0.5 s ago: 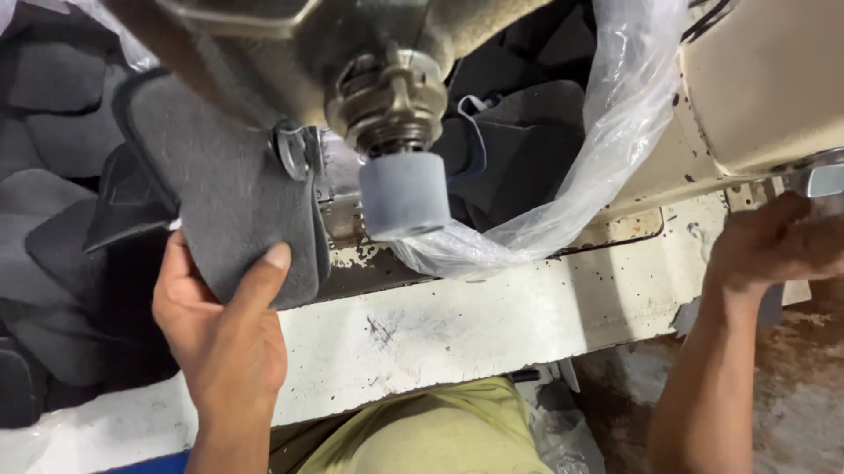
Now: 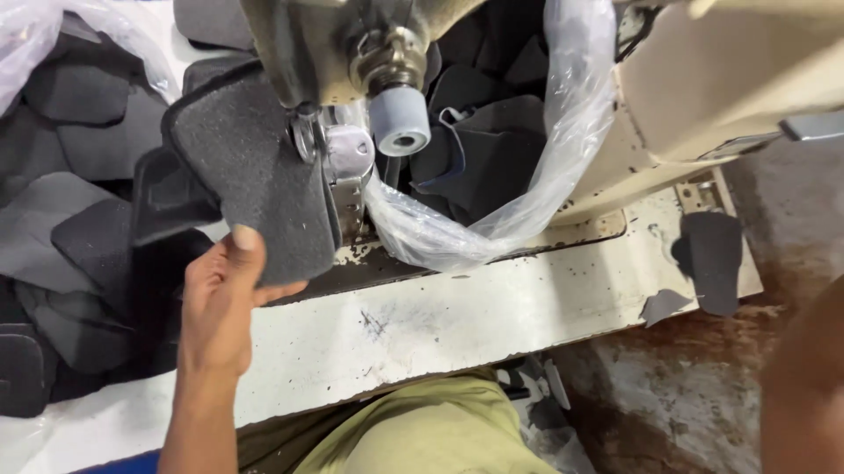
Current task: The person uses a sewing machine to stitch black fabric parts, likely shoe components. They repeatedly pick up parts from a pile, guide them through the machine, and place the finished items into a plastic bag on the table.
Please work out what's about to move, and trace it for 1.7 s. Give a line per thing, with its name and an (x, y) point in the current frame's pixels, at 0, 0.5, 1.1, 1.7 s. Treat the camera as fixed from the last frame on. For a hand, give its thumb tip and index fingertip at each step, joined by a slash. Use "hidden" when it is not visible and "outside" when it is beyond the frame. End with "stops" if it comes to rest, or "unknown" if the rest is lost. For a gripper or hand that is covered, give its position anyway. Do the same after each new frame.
gray fabric shoe piece with dark edging: (251, 178) (233, 162) stops
black stitched fabric shoe piece: (169, 198) outside hidden hidden
dark gray flat fabric piece: hidden hidden (500, 137) (443, 278)
left hand: (257, 232)/(275, 227) outside (411, 307)/(416, 272) (335, 281)/(318, 272)

